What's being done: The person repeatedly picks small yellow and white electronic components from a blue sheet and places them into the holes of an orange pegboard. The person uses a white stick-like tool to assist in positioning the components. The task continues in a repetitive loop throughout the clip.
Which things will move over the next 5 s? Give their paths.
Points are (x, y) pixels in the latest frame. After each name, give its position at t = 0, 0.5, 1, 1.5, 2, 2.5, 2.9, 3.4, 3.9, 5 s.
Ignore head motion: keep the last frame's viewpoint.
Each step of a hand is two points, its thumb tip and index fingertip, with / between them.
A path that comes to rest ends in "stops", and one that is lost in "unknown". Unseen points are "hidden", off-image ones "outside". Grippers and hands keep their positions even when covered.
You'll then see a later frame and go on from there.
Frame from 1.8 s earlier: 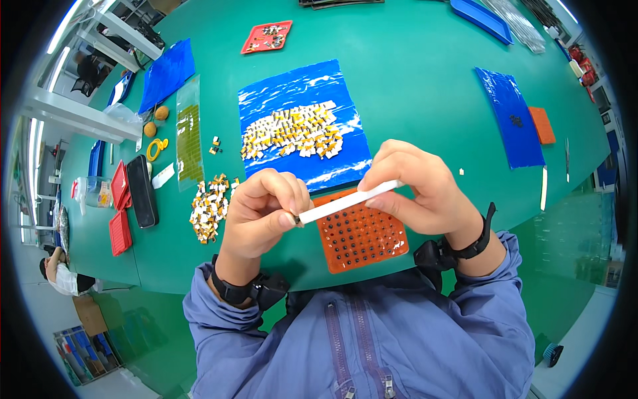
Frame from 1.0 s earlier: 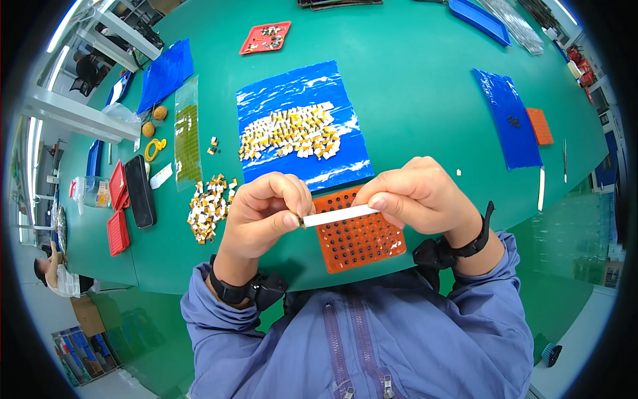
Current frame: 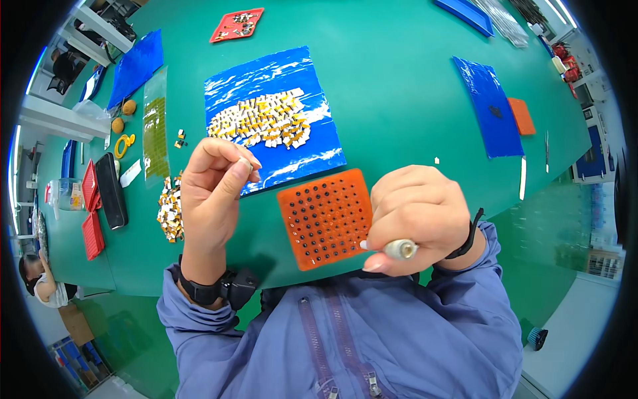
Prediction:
white stick tool: (387, 247) (390, 240) (391, 204) (367, 180) (323, 185) (323, 187) (322, 195) (322, 199) (323, 200) (370, 258)
small yellow and white component: (246, 164) (180, 135) hidden hidden hidden hidden hidden hidden hidden hidden
small yellow and white component: hidden hidden hidden (245, 144) (254, 214) (258, 218) (265, 222) (265, 224) (265, 225) (272, 172)
left hand: (242, 162)/(238, 161) (180, 147)/(177, 146) (217, 148)/(210, 142) (245, 151)/(237, 149) (242, 217)/(241, 204) (253, 220)/(244, 207) (261, 225)/(251, 214) (262, 228)/(252, 217) (261, 229)/(253, 218) (264, 172)/(261, 169)
right hand: (362, 260)/(378, 243) (368, 270)/(387, 238) (370, 213)/(390, 200) (376, 185)/(379, 171) (350, 188)/(345, 168) (347, 184)/(344, 170) (345, 193)/(340, 181) (342, 193)/(341, 185) (345, 192)/(342, 187) (351, 281)/(365, 256)

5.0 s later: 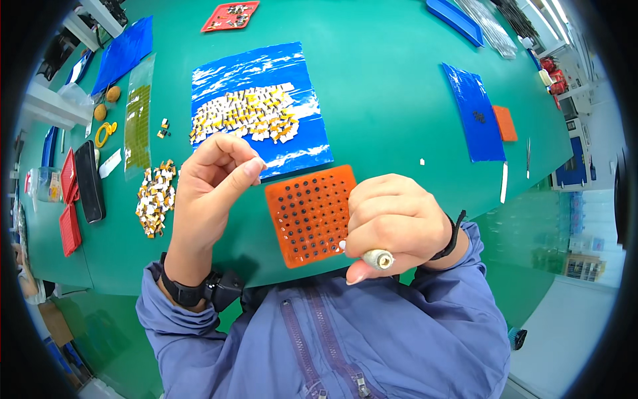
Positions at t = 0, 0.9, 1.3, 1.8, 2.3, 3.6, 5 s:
white stick tool: (365, 253) (379, 200) (379, 194) (319, 180) (315, 186) (312, 199) (350, 245)
small yellow and white component: hidden hidden (201, 137) (249, 202) (252, 216) (251, 225) (258, 165)
left hand: (253, 164)/(250, 161) (197, 139)/(184, 139) (201, 144)/(191, 150) (223, 199)/(223, 191) (246, 215)/(238, 206) (249, 228)/(239, 216) (251, 167)/(252, 162)
right hand: (345, 277)/(359, 251) (364, 213)/(376, 193) (365, 200)/(375, 186) (344, 184)/(345, 167) (337, 182)/(336, 171) (333, 197)/(333, 184) (331, 271)/(347, 241)

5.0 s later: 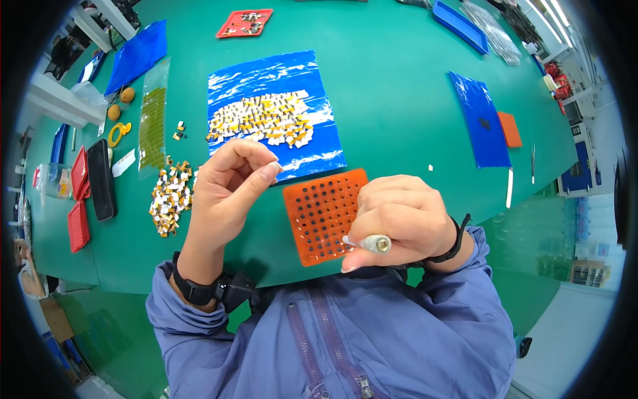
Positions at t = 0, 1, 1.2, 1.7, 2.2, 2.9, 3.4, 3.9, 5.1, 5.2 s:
white stick tool: (365, 242) (386, 207) (388, 204) (339, 190) (336, 193) (332, 196) (333, 201) (331, 198) (377, 243) (381, 239)
small yellow and white component: hidden hidden (224, 137) (266, 210) (269, 220) (272, 221) (276, 225) (274, 221) (248, 149) (236, 145)
left hand: (271, 169)/(271, 164) (222, 140)/(211, 137) (222, 141)/(211, 141) (254, 202)/(248, 193) (259, 219)/(255, 209) (270, 224)/(260, 213) (273, 226)/(264, 215) (270, 222)/(262, 214) (241, 156)/(239, 152) (232, 151)/(231, 147)
right hand: (346, 267)/(362, 239) (365, 216)/(383, 205) (369, 212)/(384, 201) (358, 198)/(358, 180) unknown

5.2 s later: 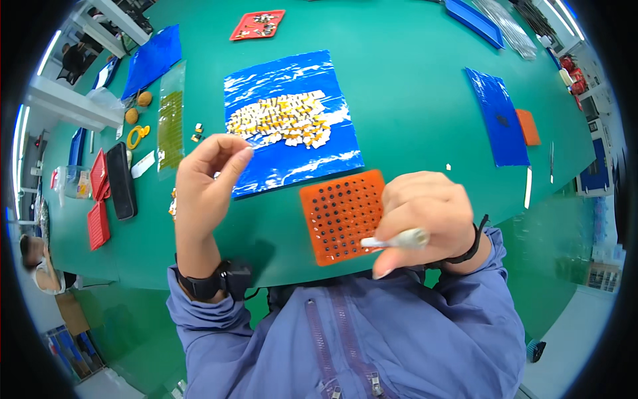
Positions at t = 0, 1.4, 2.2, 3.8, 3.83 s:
white stick tool: (393, 241) (386, 184) (354, 179) (340, 204) (340, 204)
small yellow and white component: hidden (262, 190) (263, 191) (287, 230) (288, 230)
left hand: (247, 154)/(246, 150) (251, 181)/(259, 178) (249, 190)/(265, 188) (281, 228)/(272, 217) (283, 229)/(274, 218)
right hand: (372, 270)/(390, 241) (394, 192)/(395, 175) (375, 184)/(374, 166) (362, 197)/(362, 191) (362, 197)/(362, 190)

